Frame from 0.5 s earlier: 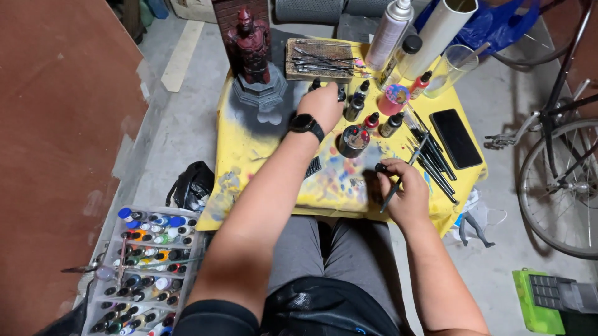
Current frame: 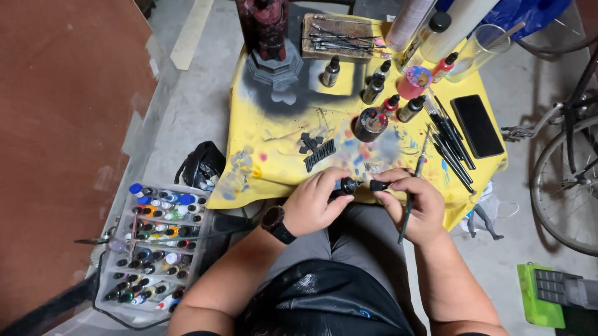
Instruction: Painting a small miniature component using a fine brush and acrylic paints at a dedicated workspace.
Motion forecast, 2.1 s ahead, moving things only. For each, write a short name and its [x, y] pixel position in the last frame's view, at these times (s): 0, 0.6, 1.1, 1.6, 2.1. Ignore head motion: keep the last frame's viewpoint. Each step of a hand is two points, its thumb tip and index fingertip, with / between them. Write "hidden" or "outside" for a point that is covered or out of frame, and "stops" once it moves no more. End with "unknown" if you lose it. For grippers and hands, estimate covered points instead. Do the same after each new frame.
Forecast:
small dark paint bottle: [343, 186] [343, 231] [348, 223] [351, 221] [371, 210]
black bottle cap: [377, 186] [363, 225] [369, 220] [374, 217] [387, 208]
fine dark-handled paintbrush: [413, 189] [400, 219] [390, 213] [392, 213] [404, 209]
left hand: [348, 195]/[349, 173] [349, 216]/[362, 235] [357, 226]/[364, 225] [364, 226]/[366, 206] [383, 224]/[382, 195]
right hand: [373, 195]/[391, 189] [370, 230]/[372, 232] [373, 225]/[373, 214] [373, 219]/[372, 210] [386, 209]/[385, 202]

